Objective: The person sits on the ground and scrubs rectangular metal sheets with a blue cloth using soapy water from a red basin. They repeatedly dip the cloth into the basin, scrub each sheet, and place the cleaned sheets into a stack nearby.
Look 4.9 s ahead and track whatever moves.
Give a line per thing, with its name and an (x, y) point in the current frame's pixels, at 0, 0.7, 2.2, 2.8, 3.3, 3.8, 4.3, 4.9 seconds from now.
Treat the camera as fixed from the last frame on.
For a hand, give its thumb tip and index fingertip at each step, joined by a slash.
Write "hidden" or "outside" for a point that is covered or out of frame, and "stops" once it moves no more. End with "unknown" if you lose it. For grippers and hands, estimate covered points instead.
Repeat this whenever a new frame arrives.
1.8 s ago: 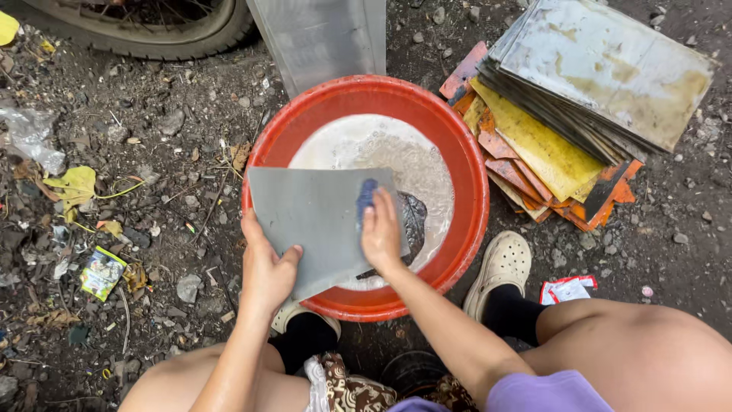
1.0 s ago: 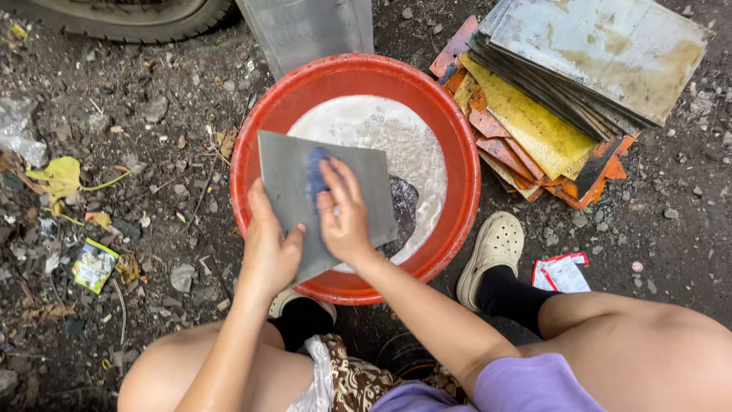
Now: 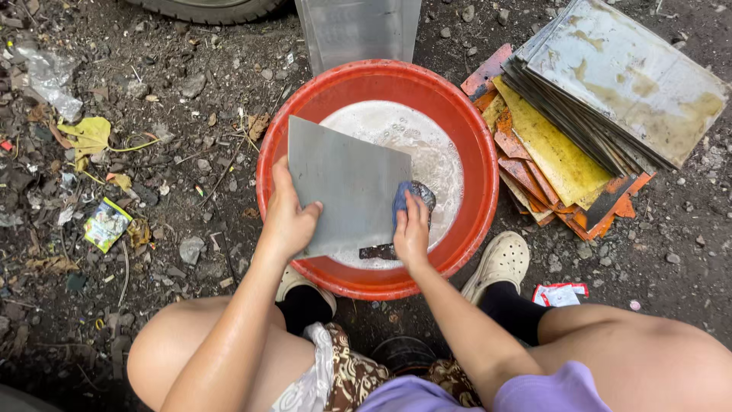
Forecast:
gray rectangular metal sheet: (345, 190) (344, 189) (343, 186) (346, 188) (392, 196) (383, 218) (357, 201) (338, 201)
blue cloth: (403, 200) (398, 210) (398, 164) (404, 198) (436, 228) (426, 230) (415, 233) (425, 155)
left hand: (316, 202)/(288, 152) (310, 203)/(282, 153) (316, 204)/(288, 151) (312, 204)/(285, 154) (350, 210)/(365, 173) (383, 271)/(408, 274) (331, 200)/(295, 163) (298, 180)/(285, 156)
right hand: (401, 212)/(407, 192) (392, 219)/(394, 196) (392, 170)/(400, 150) (402, 210)/(409, 191) (458, 213)/(438, 208) (423, 214)/(410, 213) (416, 213)/(412, 209) (437, 167)/(429, 149)

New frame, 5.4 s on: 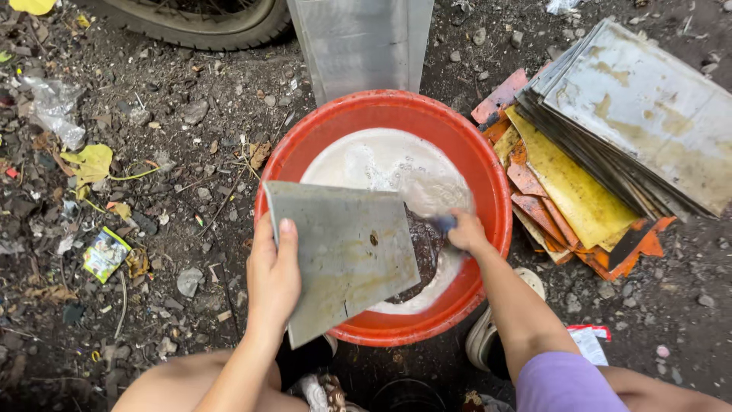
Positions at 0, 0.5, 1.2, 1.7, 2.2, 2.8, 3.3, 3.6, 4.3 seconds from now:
blue cloth: (444, 223) (313, 247) (338, 225) (357, 257) (398, 254) (411, 226) (382, 287) (335, 291) (406, 279)
right hand: (452, 233)/(445, 213) (331, 255)/(325, 221) (331, 248)/(335, 219) (349, 284)/(352, 257) (388, 265)/(391, 242) (405, 240)/(406, 221) (376, 304)/(370, 281) (344, 332)/(334, 308) (409, 295)/(401, 281)

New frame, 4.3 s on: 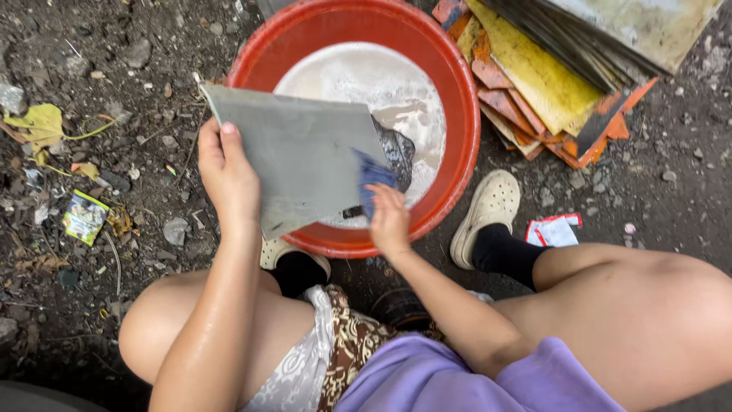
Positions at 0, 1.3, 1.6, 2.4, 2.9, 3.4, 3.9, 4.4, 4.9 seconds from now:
blue cloth: (374, 181) (345, 109) (382, 151) (360, 153) (342, 100) (384, 160) (386, 177) (323, 135) (285, 112)
left hand: (228, 128)/(236, 120) (230, 141)/(227, 124) (227, 142)/(227, 125) (256, 149)/(221, 106) (250, 136)/(205, 100) (249, 136)/(224, 104) (255, 130)/(233, 102) (261, 151)/(237, 118) (258, 149)/(233, 115)
right hand: (378, 195)/(370, 185) (345, 112)/(340, 96) (381, 169)/(378, 155) (362, 152)/(359, 135) (342, 99)/(339, 81) (388, 160)/(384, 147) (392, 170)/(392, 161) (331, 140)/(322, 122) (296, 132)/(289, 103)

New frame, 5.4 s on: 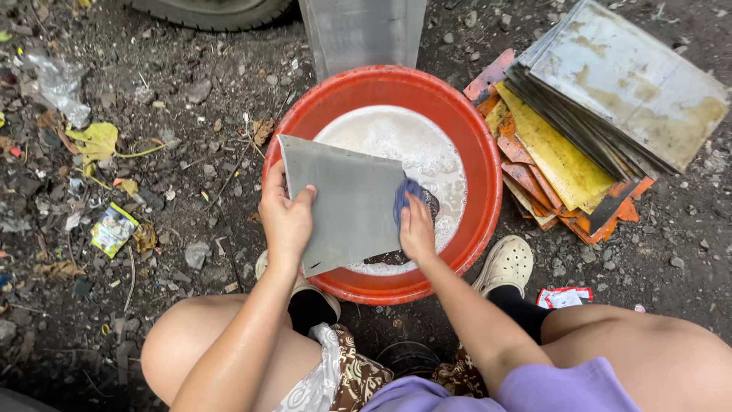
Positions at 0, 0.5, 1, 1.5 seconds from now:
gray rectangular metal sheet: (342, 204) (356, 217) (369, 219) (411, 107)
blue cloth: (406, 199) (365, 180) (390, 182) (497, 139)
left hand: (311, 186)/(297, 156) (342, 191)/(326, 153) (336, 195)/(337, 168) (314, 179)/(301, 175)
right hand: (406, 210)/(408, 195) (357, 187)/(368, 149) (376, 179)/(373, 142) (537, 106)/(551, 89)

